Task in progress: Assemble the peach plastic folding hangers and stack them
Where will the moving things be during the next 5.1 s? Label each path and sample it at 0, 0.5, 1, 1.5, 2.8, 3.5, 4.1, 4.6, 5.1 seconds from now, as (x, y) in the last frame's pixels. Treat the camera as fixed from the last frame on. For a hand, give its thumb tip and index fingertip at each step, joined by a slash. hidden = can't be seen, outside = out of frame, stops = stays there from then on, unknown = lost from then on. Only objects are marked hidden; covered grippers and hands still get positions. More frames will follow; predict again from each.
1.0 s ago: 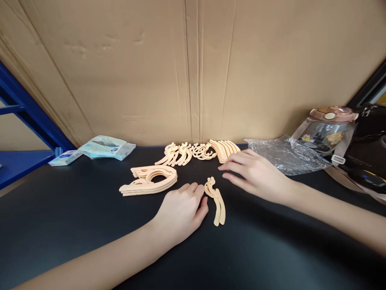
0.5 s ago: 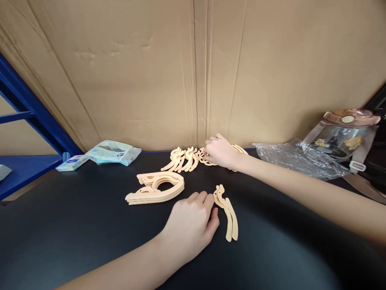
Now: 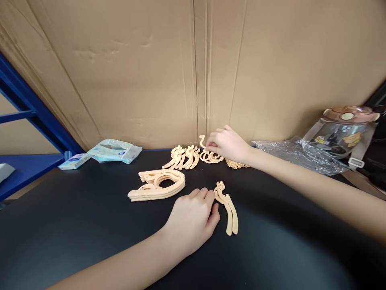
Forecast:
peach plastic hanger hook: (205, 147) (243, 210) (243, 212) stops
long peach hanger arm: hidden hidden hidden (241, 154) (261, 200) stops
long peach hanger arm: hidden hidden hidden hidden hidden (247, 153) (259, 169) (256, 189) (258, 193)
right hand: (204, 149)/(209, 149) (254, 214)/(256, 221) (256, 217)/(255, 221) (230, 154)/(236, 148) (257, 176)/(265, 175) (244, 152)/(245, 149) (270, 177)/(269, 170) (257, 196)/(262, 194) (241, 160)/(229, 158)

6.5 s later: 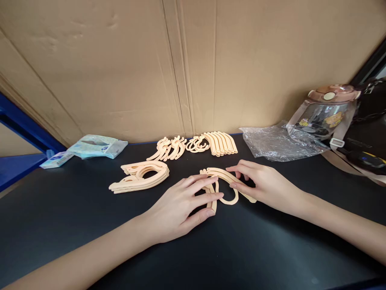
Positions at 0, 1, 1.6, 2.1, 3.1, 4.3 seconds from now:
peach plastic hanger hook: (226, 201) (214, 224) (221, 225) (215, 199) (242, 153) (233, 178)
long peach hanger arm: (231, 182) (232, 178) (220, 174) (220, 174) (220, 174) (224, 231)
notched peach hanger end piece: (213, 196) (203, 202) (204, 187) (202, 186) (202, 195) (195, 180)
notched peach hanger end piece: (209, 197) (197, 209) (196, 189) hidden hidden (189, 182)
left hand: (212, 209)/(224, 198) (214, 231)/(217, 223) (215, 223)/(217, 223) (205, 203)/(208, 211) (203, 204)/(214, 201) (223, 239)/(217, 211)
right hand: (232, 183)/(227, 173) (231, 180)/(229, 170) (230, 199)/(215, 189) (225, 211)/(229, 210) (252, 163)/(233, 160) (246, 188)/(222, 183)

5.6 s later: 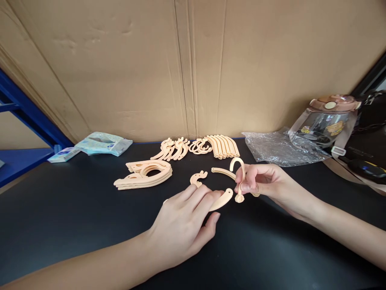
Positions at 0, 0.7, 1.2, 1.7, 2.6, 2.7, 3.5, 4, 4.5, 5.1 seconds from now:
peach plastic hanger hook: (242, 171) (236, 179) (240, 175) (246, 180) (221, 175) (215, 175) (224, 178) (225, 179) (228, 179) (222, 177)
long peach hanger arm: (216, 203) (215, 208) (214, 207) (213, 206) (181, 196) (178, 194) (184, 195) (184, 195) (187, 195) (185, 192)
long peach hanger arm: (230, 174) (230, 174) (230, 174) (230, 174) (238, 179) (240, 178) (235, 200) (235, 204) (237, 199) (238, 201)
left hand: (214, 211)/(223, 198) (217, 211)/(224, 207) (217, 209)/(224, 202) (216, 208)/(226, 198) (202, 193)/(206, 192) (201, 191)/(200, 193) (209, 199)/(208, 202) (210, 203)/(210, 210) (212, 202)/(212, 209) (209, 198)/(209, 206)
right hand: (241, 188)/(255, 192) (237, 194)/(248, 191) (235, 193)/(246, 189) (233, 195)/(245, 191) (244, 179)/(232, 175) (246, 181)/(234, 178) (231, 206)/(228, 207) (231, 208)/(225, 207) (232, 202)/(230, 203) (231, 205)/(232, 208)

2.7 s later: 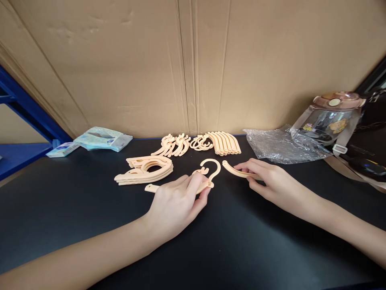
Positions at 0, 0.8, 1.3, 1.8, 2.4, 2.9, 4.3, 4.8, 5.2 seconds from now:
peach plastic hanger hook: (217, 171) (226, 174) (228, 175) (231, 175) (225, 173) (223, 174) (232, 175) stops
long peach hanger arm: (181, 188) (186, 190) (187, 190) (189, 190) (187, 187) (187, 187) (235, 200) (237, 193) (235, 193)
long peach hanger arm: (242, 174) (238, 195) (238, 200) (240, 195) (240, 197) (241, 196) (233, 166) (234, 167) (237, 167)
notched peach hanger end piece: (202, 172) (202, 172) (202, 172) (202, 172) (202, 172) (202, 172) (202, 172) (197, 182) (195, 179)
left hand: (204, 186)/(203, 188) (211, 195)/(211, 197) (212, 198)/(212, 205) (215, 198)/(215, 205) (212, 193)/(211, 201) (213, 196)/(211, 203) (214, 206)/(221, 201) (205, 185)/(202, 167) (189, 184)/(194, 179)
right hand: (248, 177)/(236, 174) (234, 201)/(230, 202) (233, 203)/(227, 203) (235, 198)/(233, 199) (234, 201)/(234, 203) (235, 200)/(230, 198) (248, 176)/(234, 178) (246, 174)/(236, 174) (238, 196)/(229, 196)

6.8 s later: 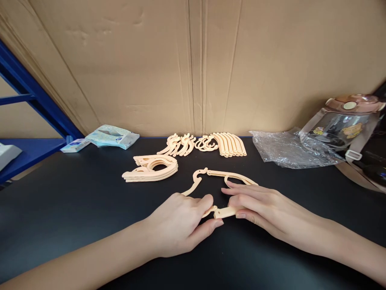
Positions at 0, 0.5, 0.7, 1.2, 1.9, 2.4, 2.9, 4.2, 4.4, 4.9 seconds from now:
peach plastic hanger hook: (229, 180) (230, 181) (228, 181) (228, 182) (228, 181) (228, 182) (228, 182) (225, 185) (230, 187) (243, 191)
long peach hanger arm: (232, 211) (232, 212) (232, 212) (232, 213) (231, 212) (232, 212) (232, 214) (236, 227) (245, 228) (242, 232)
long peach hanger arm: (235, 176) (235, 176) (234, 176) (234, 177) (234, 176) (235, 176) (235, 177) (232, 181) (235, 175) (249, 184)
notched peach hanger end piece: (206, 213) (209, 214) (210, 219) (208, 214) (207, 214) (207, 213) (212, 219) (194, 216) (204, 195) (230, 210)
left hand: (218, 220)/(204, 221) (216, 219)/(203, 221) (213, 219)/(202, 225) (218, 222)/(202, 224) (215, 219)/(201, 224) (216, 218)/(201, 222) (214, 222)/(204, 227) (216, 240)/(213, 237) (211, 240)/(218, 243) (216, 229)/(221, 237)
right hand: (238, 213)/(237, 219) (238, 212)/(240, 220) (238, 212)/(237, 219) (237, 214)/(237, 220) (236, 212)/(237, 219) (237, 212)/(240, 221) (236, 215)/(239, 223) (236, 227)/(228, 214) (243, 199)/(231, 196) (251, 189)/(230, 187)

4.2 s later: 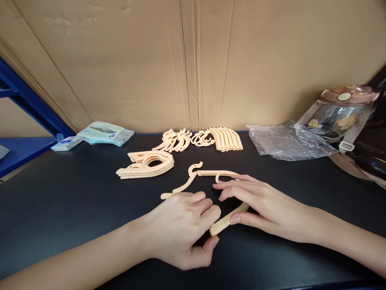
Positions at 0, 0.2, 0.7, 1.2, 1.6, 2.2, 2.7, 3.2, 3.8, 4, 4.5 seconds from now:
peach plastic hanger hook: (218, 178) (224, 180) (237, 183) (234, 194) (240, 221) (228, 197) (225, 192) (220, 173) (220, 173) (220, 173) (218, 179)
long peach hanger arm: (230, 218) (239, 219) (236, 224) (233, 218) (215, 228) (204, 202) (201, 191) (203, 169) stops
long peach hanger arm: (225, 173) (228, 168) (243, 176) (252, 191) (247, 229) (244, 222) (209, 256) (223, 235) stops
notched peach hanger end piece: (187, 209) (197, 189) (223, 202) (223, 197) (223, 194) (218, 177) (221, 174) (215, 165) stops
notched peach hanger end piece: (189, 180) (189, 180) (189, 180) (189, 180) (189, 180) (189, 180) (189, 180) (191, 176) (214, 183) (222, 198) (243, 179)
left hand: (210, 232)/(207, 229) (206, 232)/(212, 234) (210, 221)/(215, 228) (207, 202)/(221, 204) (214, 209)/(224, 199) (218, 217)/(221, 193) (214, 209)/(218, 187) (191, 179)/(191, 174) (193, 185)/(211, 176) (211, 200)/(223, 197) (213, 203)/(222, 190)
right hand: (230, 219)/(222, 206) (237, 192)/(226, 189) (245, 181)/(225, 180) (231, 189)/(225, 183) (233, 197)/(221, 196) (238, 206)/(226, 209) (234, 226)/(220, 217) (234, 257)/(217, 230) (231, 211)/(215, 193) (233, 206)/(220, 211) (238, 168)/(245, 169)

